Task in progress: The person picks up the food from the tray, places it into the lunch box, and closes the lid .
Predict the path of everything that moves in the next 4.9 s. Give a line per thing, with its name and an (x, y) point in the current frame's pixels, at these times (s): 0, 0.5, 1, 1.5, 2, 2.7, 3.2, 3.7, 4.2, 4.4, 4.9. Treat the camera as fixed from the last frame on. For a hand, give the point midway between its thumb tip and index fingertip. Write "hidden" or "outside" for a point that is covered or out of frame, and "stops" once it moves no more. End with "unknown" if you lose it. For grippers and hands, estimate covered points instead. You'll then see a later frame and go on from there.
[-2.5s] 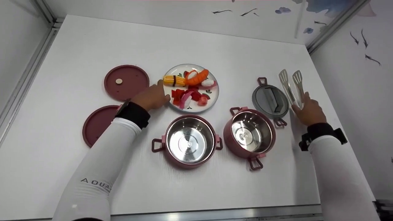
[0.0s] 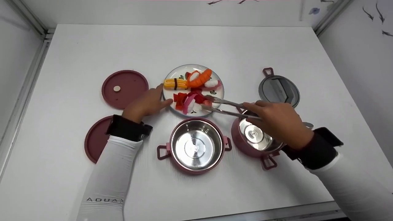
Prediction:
metal tongs: (236, 110) (232, 117) (223, 140) (226, 132) (232, 104) (228, 104) (241, 103) (240, 133) (238, 134) (237, 123) (229, 101)
small round red toy food: (207, 104) (199, 108) (189, 135) (184, 137) (184, 148) stops
dark red toy meat slice: (199, 98) (199, 98) (199, 98) (199, 98) (199, 98) (202, 97) (211, 92) (202, 121) (197, 136) stops
right hand: (247, 115) (249, 125) (241, 144) (244, 136) (244, 109) (238, 109) (255, 110) (259, 140) (258, 141) (256, 129) (241, 106)

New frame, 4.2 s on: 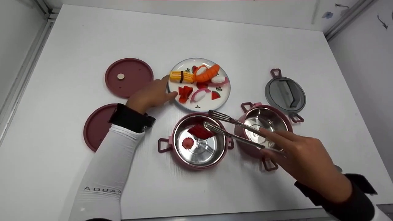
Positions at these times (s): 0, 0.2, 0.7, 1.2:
metal tongs: (243, 133) (243, 122) (236, 99) (231, 97)
right hand: (263, 142) (262, 130) (248, 104) (241, 102)

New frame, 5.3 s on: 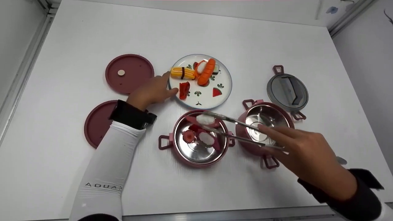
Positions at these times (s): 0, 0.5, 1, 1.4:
metal tongs: (241, 131) (237, 149) (233, 122) (224, 106)
pink and white toy sushi: (205, 120) (198, 140) (189, 149) (189, 149)
right hand: (263, 139) (256, 155) (249, 129) (238, 111)

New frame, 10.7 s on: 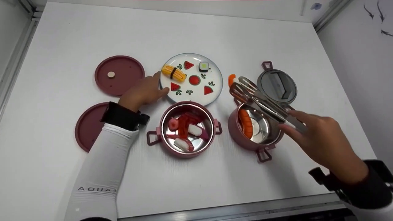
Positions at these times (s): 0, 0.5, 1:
metal tongs: (268, 106) (297, 130) (267, 109)
orange and white toy sushi: (234, 82) (255, 111) (257, 118)
right hand: (284, 122) (312, 148) (282, 124)

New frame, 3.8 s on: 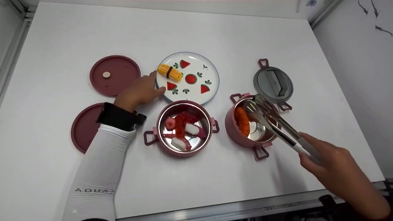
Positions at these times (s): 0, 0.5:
metal tongs: (282, 128) (266, 114)
green toy maki roll: (256, 104) (240, 128)
right hand: (302, 145) (287, 129)

